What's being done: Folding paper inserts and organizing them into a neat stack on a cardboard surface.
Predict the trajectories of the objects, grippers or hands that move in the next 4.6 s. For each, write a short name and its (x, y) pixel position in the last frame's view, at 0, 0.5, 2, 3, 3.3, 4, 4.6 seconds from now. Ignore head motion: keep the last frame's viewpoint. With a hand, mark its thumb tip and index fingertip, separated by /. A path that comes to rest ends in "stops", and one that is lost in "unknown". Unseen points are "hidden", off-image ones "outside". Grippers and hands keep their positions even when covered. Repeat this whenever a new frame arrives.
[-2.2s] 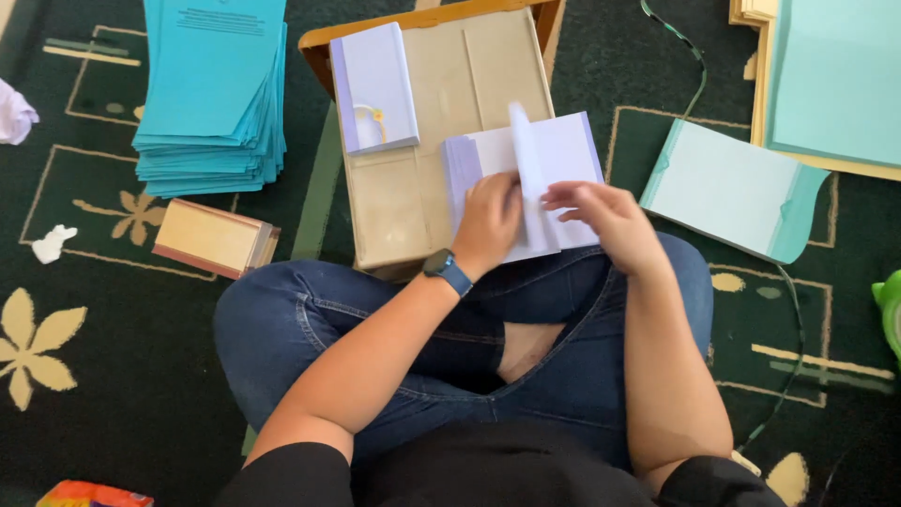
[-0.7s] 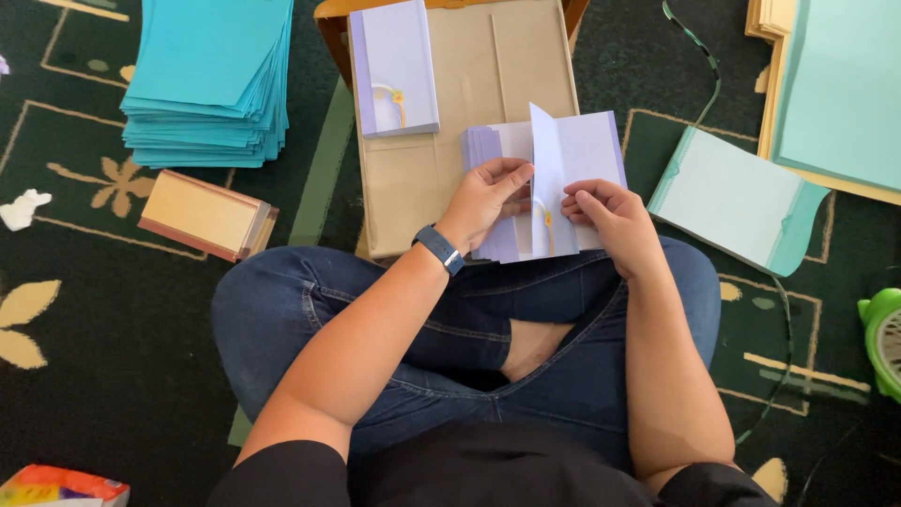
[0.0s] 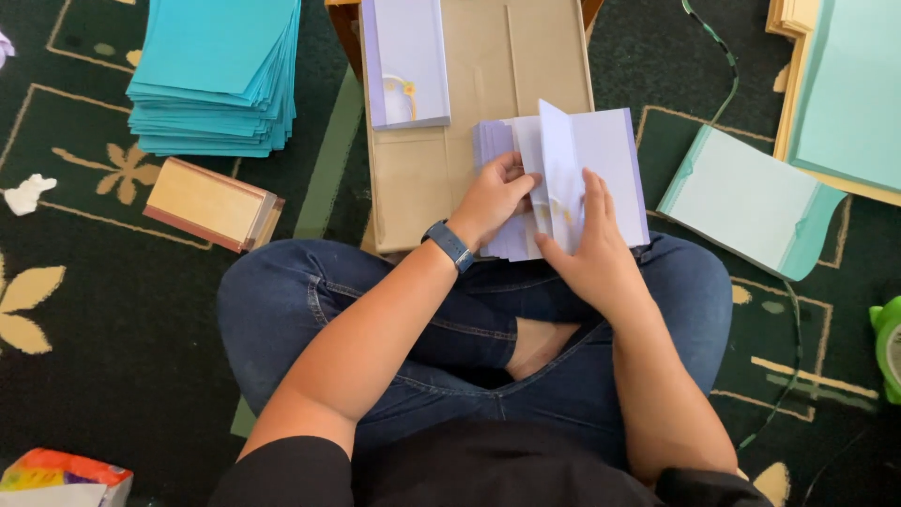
lavender paper insert: (549, 183) (550, 185) (525, 189) (524, 192) (522, 195) (520, 195) (528, 194)
left hand: (544, 177)/(548, 161) (539, 184)/(522, 142) (513, 180)/(508, 138) (510, 181)/(497, 137) stops
right hand: (538, 236)/(586, 170) (638, 205)/(650, 176) (535, 175)/(546, 131) (533, 194)/(556, 151) (529, 181)/(552, 134) (532, 186)/(552, 142) (554, 142)/(575, 102)

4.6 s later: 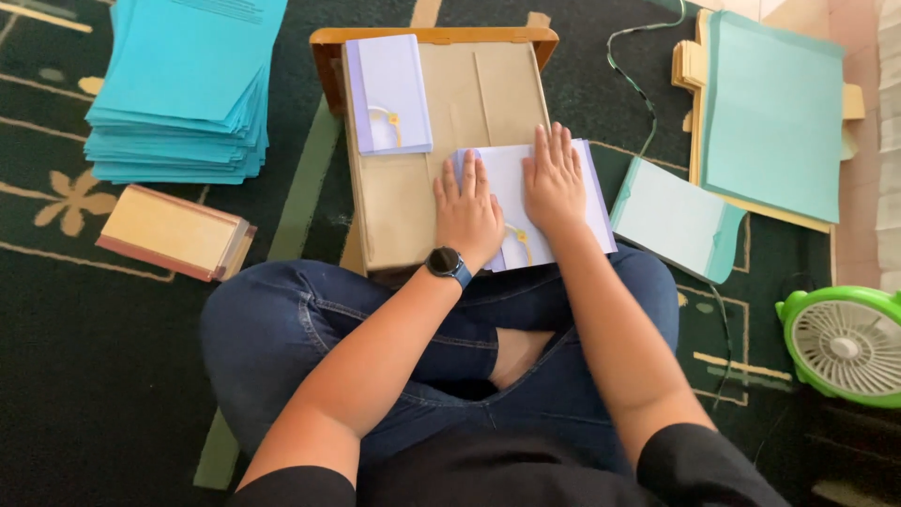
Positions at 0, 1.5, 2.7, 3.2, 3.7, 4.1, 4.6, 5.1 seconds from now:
lavender paper insert: (507, 207) (404, 76) (388, 92) stops
lavender paper insert: hidden (540, 200) (540, 200) (543, 193) (517, 198) (513, 201) stops
left hand: (492, 200)/(479, 161) (404, 121)/(427, 76) (475, 152)/(477, 124) (546, 226)/(541, 187) (512, 186)/(482, 137) (520, 205)/(514, 168) (510, 199)/(502, 162) (500, 194)/(491, 158)
right hand: (526, 162)/(540, 129) (580, 185)/(582, 152) (574, 185)/(587, 152) (578, 209)/(608, 178) (547, 216)/(532, 197) (549, 206)/(533, 178) (527, 196)/(522, 161) (532, 211)/(530, 175)

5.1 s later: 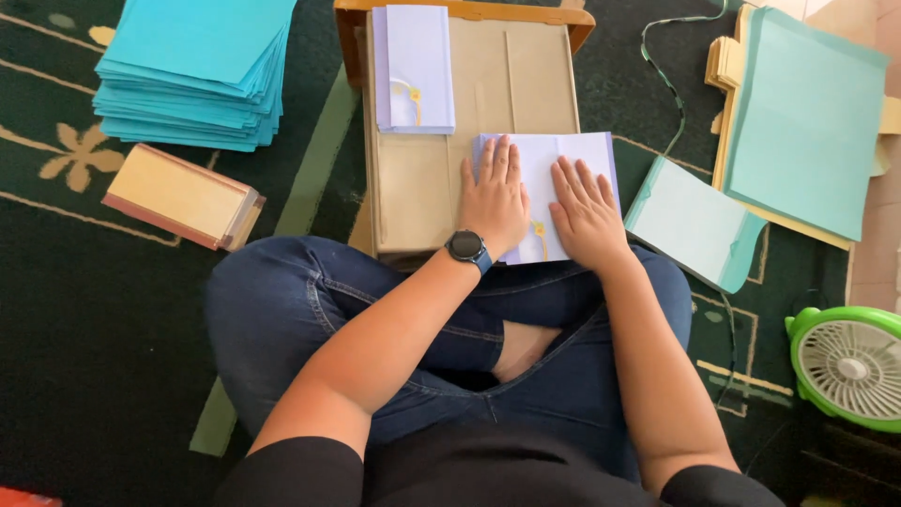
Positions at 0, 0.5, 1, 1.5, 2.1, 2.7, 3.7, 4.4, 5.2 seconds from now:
lavender paper insert: (528, 199) (526, 197) (524, 200) (524, 201) (527, 198) (530, 198) (427, 55) (420, 67) (419, 67)
left hand: (521, 186)/(516, 147) (520, 185)/(516, 148) (519, 188)/(514, 149) (521, 189)/(512, 150) (518, 187)/(514, 149) (521, 186)/(519, 148) (393, 101)/(423, 45) (398, 117)/(424, 86) (427, 122)/(419, 84)
right hand: (552, 207)/(554, 168) (554, 209)/(557, 169) (535, 147)/(547, 112) (546, 109)/(574, 65) (555, 187)/(587, 156) (568, 202)/(586, 178) (607, 175)/(598, 178) (619, 165)/(587, 182) (609, 166)/(580, 183)

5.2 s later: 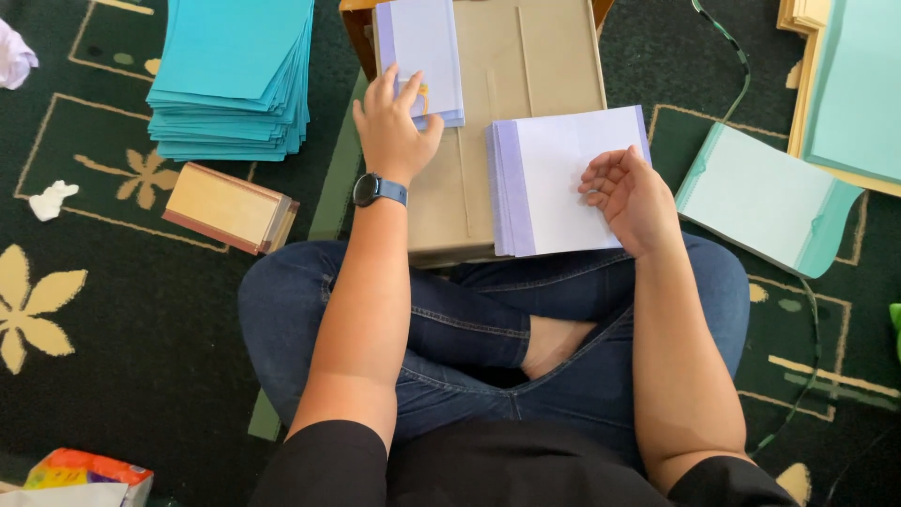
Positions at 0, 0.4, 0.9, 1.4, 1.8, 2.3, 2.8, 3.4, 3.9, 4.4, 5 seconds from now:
lavender paper insert: (577, 180) (577, 180) (577, 180) (574, 176) (577, 173) (579, 174) (582, 173) (548, 175) (543, 184) (535, 187) (531, 187)
left hand: (432, 115)/(422, 76) (459, 89)/(447, 68) (568, 192)/(569, 155) (581, 205)/(583, 164) (577, 198)/(579, 158) (574, 193)/(580, 133) (574, 185)/(604, 148) (557, 181)/(558, 190) (554, 185)/(552, 147) (532, 175)/(526, 137) (539, 180)/(521, 136)
right hand: (629, 145)/(596, 166) (629, 143)/(596, 164) (633, 149)/(617, 155) (621, 172)/(650, 154) (650, 159)/(636, 158) (609, 174)/(606, 163) (609, 173)/(606, 167) (592, 185)/(577, 179) (586, 174)/(565, 136) (586, 204)/(572, 164) (560, 73)/(592, 27)

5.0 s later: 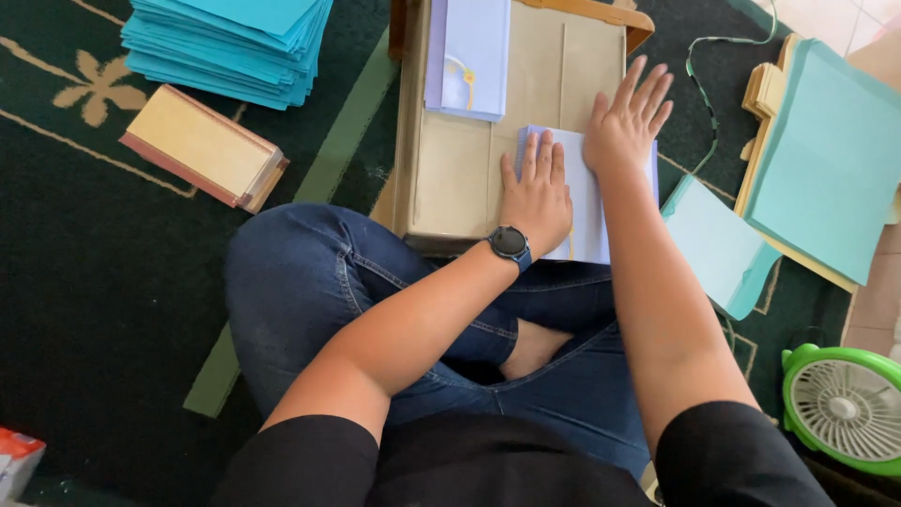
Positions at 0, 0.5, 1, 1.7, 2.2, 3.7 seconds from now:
lavender paper insert: (562, 193) (563, 197) (563, 196) (566, 195) (572, 190) (472, 49)
left hand: (566, 188)/(559, 143) (565, 185)/(558, 143) (561, 187)/(559, 148) (562, 187)/(560, 143) (564, 183)/(565, 139) (477, 115)/(449, 73)
right hand: (606, 94)/(645, 59) (600, 161)/(636, 123) (574, 172)/(592, 131) (580, 198)/(607, 167) (605, 209)/(635, 180) (488, 97)/(520, 64)

